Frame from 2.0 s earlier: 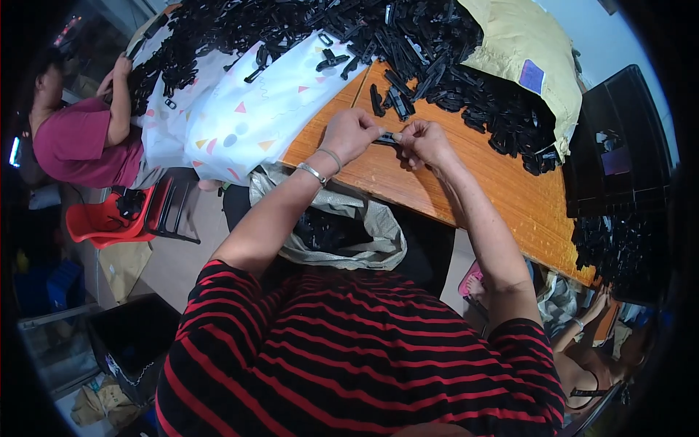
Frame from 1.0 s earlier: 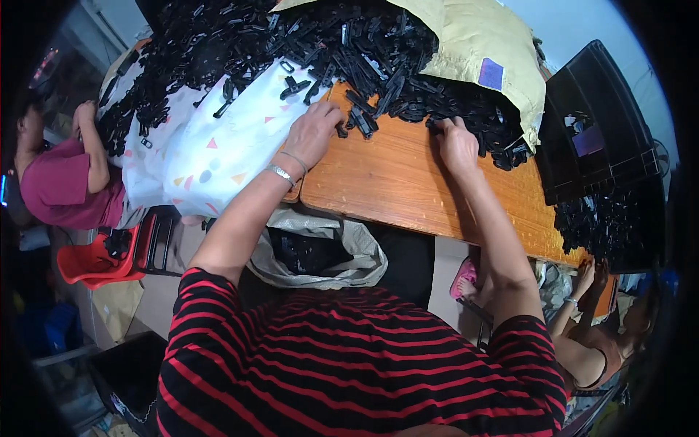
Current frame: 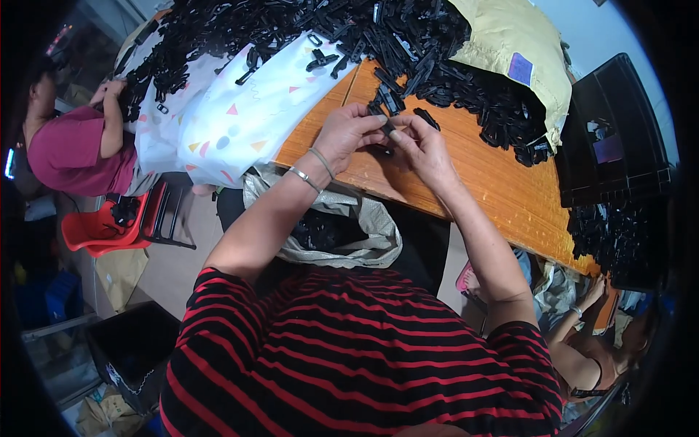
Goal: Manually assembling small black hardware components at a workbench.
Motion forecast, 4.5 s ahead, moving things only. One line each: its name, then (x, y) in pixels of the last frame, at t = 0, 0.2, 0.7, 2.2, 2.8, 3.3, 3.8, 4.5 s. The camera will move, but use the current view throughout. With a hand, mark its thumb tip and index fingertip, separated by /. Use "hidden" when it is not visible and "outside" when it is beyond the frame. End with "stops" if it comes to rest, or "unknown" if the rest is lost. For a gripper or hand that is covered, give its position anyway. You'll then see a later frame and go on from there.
long black plastic clip body: (382, 121) (393, 137) (382, 146) hidden hidden hidden hidden hidden
short black plastic lever: (427, 118) (427, 118) (427, 118) (426, 120) (383, 151) stops
long black plastic clip body: hidden hidden hidden (389, 108) (368, 125) (388, 146) stops
left hand: (381, 116)/(379, 117) (384, 123)/(381, 123) (374, 137)/(368, 137) (380, 113)/(378, 106) (364, 129)/(365, 125) (379, 140)/(376, 136) (377, 144)/(369, 142) (371, 142)/(361, 140)
right hand: (396, 132)/(394, 126) (401, 134)/(401, 139) (390, 142)/(398, 149) (423, 132)/(426, 124) (394, 147)/(400, 136) (397, 144)/(402, 149) (391, 145)/(403, 150) (387, 147)/(400, 152)

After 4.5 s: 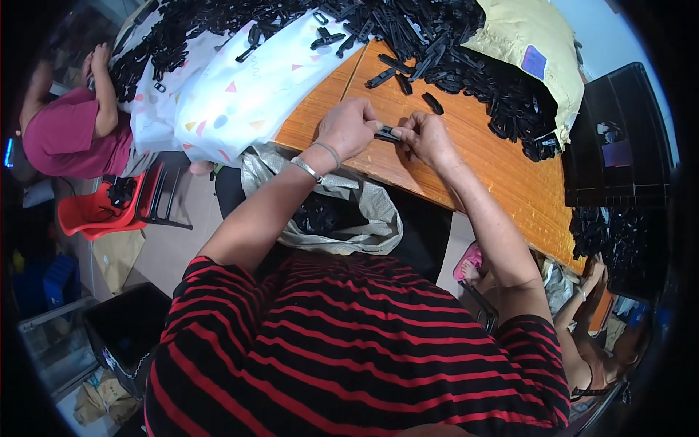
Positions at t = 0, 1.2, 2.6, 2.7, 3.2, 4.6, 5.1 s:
long black plastic clip body: (380, 78) (380, 78) (380, 78) (380, 78) (380, 78) (367, 105) (378, 116)
short black plastic lever: (433, 103) (433, 103) (433, 103) (433, 103) (433, 103) (403, 126) (381, 126)
left hand: (375, 125)/(365, 122) (384, 128)/(380, 118) (384, 126)/(378, 125) (383, 126)/(376, 125) (379, 130)/(373, 131) (350, 99)/(355, 100) (359, 105)/(368, 111)
right hand: (392, 130)/(405, 136) (399, 127)/(408, 136) (403, 130)/(413, 137) (402, 130)/(414, 137) (399, 133)/(410, 137) (419, 123)/(415, 116) (396, 113)/(397, 112)

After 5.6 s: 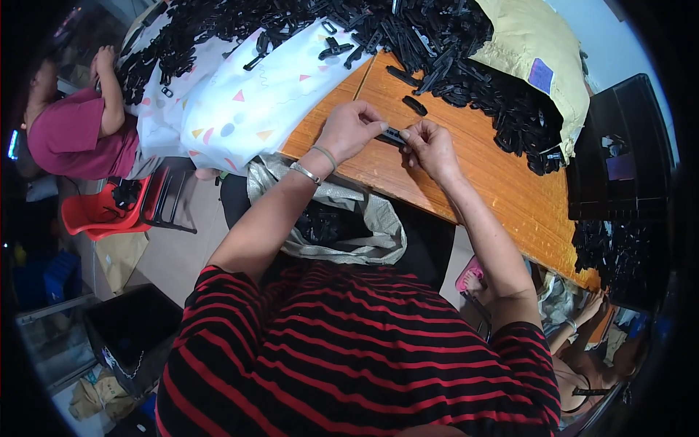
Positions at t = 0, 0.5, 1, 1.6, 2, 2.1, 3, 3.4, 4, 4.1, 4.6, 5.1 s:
short black plastic lever: (415, 105) (415, 105) (412, 104) (396, 127) (393, 120) (392, 128) (389, 128) (390, 124) (390, 123) (387, 126) hidden hidden
long black plastic clip body: (403, 76) (403, 76) (403, 76) (392, 90) (373, 110) (379, 111) (391, 122) (390, 119) (391, 120) (388, 122) hidden hidden
long black plastic clip body: hidden hidden hidden hidden hidden hidden hidden hidden hidden hidden (424, 84) (389, 98)
short black plastic lever: hidden hidden hidden hidden hidden hidden hidden hidden hidden hidden (444, 97) (400, 113)
left hand: (384, 126)/(376, 124) (380, 127)/(368, 124) (383, 94)/(385, 85) (382, 91)/(378, 86) (373, 104)/(367, 92) (377, 105)/(370, 95) (381, 114)/(375, 114) (380, 110)/(372, 108) (380, 108)/(369, 106) (377, 111)/(367, 109) (419, 96)/(415, 78) (378, 101)/(378, 94)
right hand: (401, 130)/(407, 138) (397, 136)/(405, 139) (413, 119)/(420, 113) (409, 123)/(407, 113) (395, 125)/(398, 113) (398, 116)/(402, 109) (396, 119)/(406, 129) (395, 117)/(405, 125) (393, 117)/(407, 124) (391, 117)/(403, 129) (444, 103)/(444, 96) (406, 120)/(415, 111)

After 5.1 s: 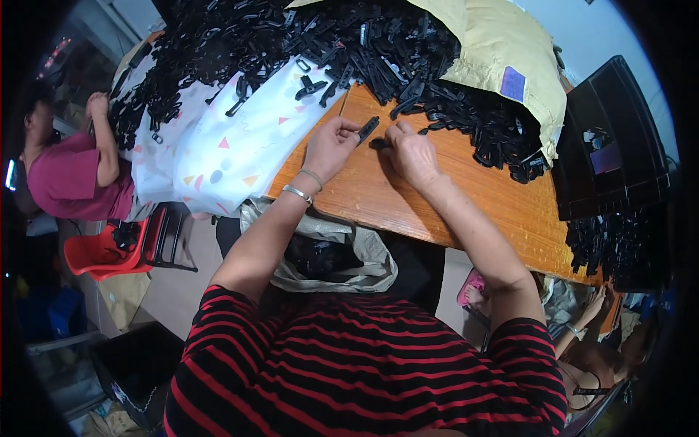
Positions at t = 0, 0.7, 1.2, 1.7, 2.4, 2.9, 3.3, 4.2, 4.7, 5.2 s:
long black plastic clip body: (367, 130) (381, 150) (382, 153) hidden hidden hidden hidden hidden hidden hidden
short black plastic lever: (430, 128) (430, 128) (430, 128) (420, 135) (385, 160) (391, 165) (390, 163) hidden hidden hidden
long black plastic clip body: hidden hidden hidden hidden (389, 126) (392, 151) (393, 159) hidden hidden hidden
long black plastic clip body: hidden hidden hidden hidden (388, 108) (388, 108) (388, 108) (388, 108) (388, 113) (390, 134)
short black plastic lever: hidden hidden hidden hidden (416, 121) (416, 121) (416, 121) (416, 121) (393, 138) (390, 154)
left hand: (356, 135)/(356, 128) (373, 141)/(369, 140) (372, 143)/(366, 142) (376, 131)/(372, 124) (377, 130)/(371, 125) (387, 155)/(386, 143) (386, 146)/(382, 145) (373, 131)/(370, 127) (378, 118)/(373, 112) (385, 144)/(384, 135)
right hand: (386, 150)/(393, 140) (388, 146)/(393, 153) (385, 149)/(396, 155) (412, 153)/(416, 148) (395, 155)/(396, 154) (405, 148)/(406, 153) (398, 156)/(403, 163) (392, 163)/(398, 160) (395, 144)/(401, 140) (402, 130)/(399, 137)

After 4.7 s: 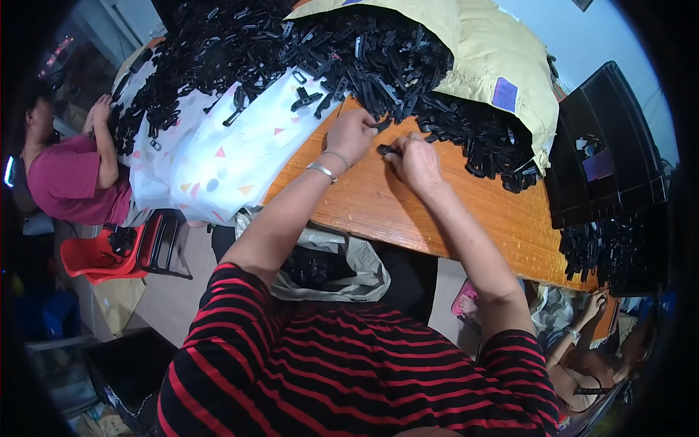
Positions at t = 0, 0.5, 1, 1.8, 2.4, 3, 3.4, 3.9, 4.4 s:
long black plastic clip body: (382, 125) (384, 145) (385, 160) (348, 222) hidden hidden hidden hidden hidden
short black plastic lever: (388, 150) (384, 165) (382, 166) (350, 226) hidden hidden hidden hidden hidden
long black plastic clip body: hidden hidden hidden hidden hidden (366, 139) (367, 146) (361, 149) (354, 148)
short black plastic lever: hidden hidden hidden hidden hidden (399, 155) (380, 168) (376, 168) (364, 170)
left hand: (372, 129)/(368, 124) (379, 155)/(378, 147) (375, 150)/(367, 147) (350, 189)/(350, 182) (368, 116)/(379, 93) (360, 143)/(363, 126) (364, 151)/(357, 145) (360, 152)/(356, 142) (349, 141)/(347, 143)
right hand: (389, 156)/(395, 151) (396, 142)/(393, 149) (388, 155)/(395, 162) (355, 220)/(365, 217) (438, 140)/(434, 121) (411, 153)/(413, 147) (380, 177)/(395, 168) (386, 177)/(377, 167) (371, 154)/(374, 142)

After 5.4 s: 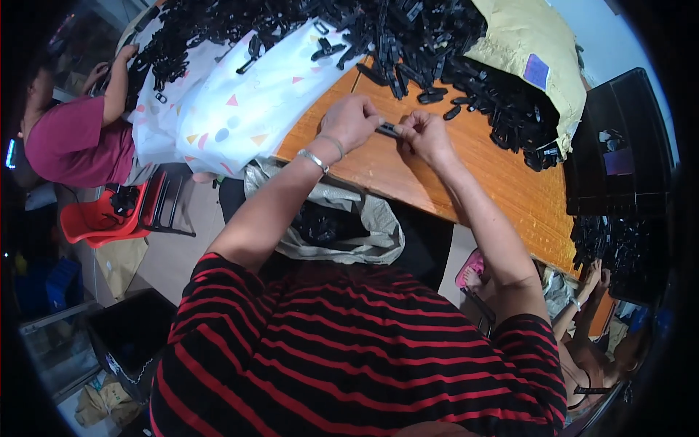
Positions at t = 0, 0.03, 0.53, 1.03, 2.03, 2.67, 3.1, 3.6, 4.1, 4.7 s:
long black plastic clip body: (371, 74) (371, 74) (371, 74) (375, 85) (372, 121) (393, 135) (393, 138) hidden hidden hidden
short black plastic lever: (430, 98) (430, 98) (430, 98) (424, 100) (388, 140) (391, 143) (392, 142) hidden hidden hidden
long black plastic clip body: hidden hidden hidden hidden hidden hidden hidden hidden (393, 102) (384, 114)
short black plastic lever: hidden hidden hidden hidden (419, 101) (419, 101) (419, 101) (419, 101) (414, 102) (389, 126)
left hand: (378, 122)/(367, 121) (377, 122)/(366, 120) (360, 96)/(361, 86) (369, 85)/(367, 80) (367, 110)/(362, 101) (384, 127)/(376, 125) (381, 132)/(370, 129) (362, 114)/(366, 104) (386, 97)/(385, 91) (387, 99)/(383, 105)
right hand: (397, 124)/(404, 131) (395, 126)/(403, 133) (412, 127)/(414, 120) (429, 108)/(435, 97) (399, 130)/(400, 130) (401, 129)/(406, 136) (401, 132)/(410, 140) (405, 130)/(407, 125) (419, 106)/(424, 102) (401, 118)/(403, 107)

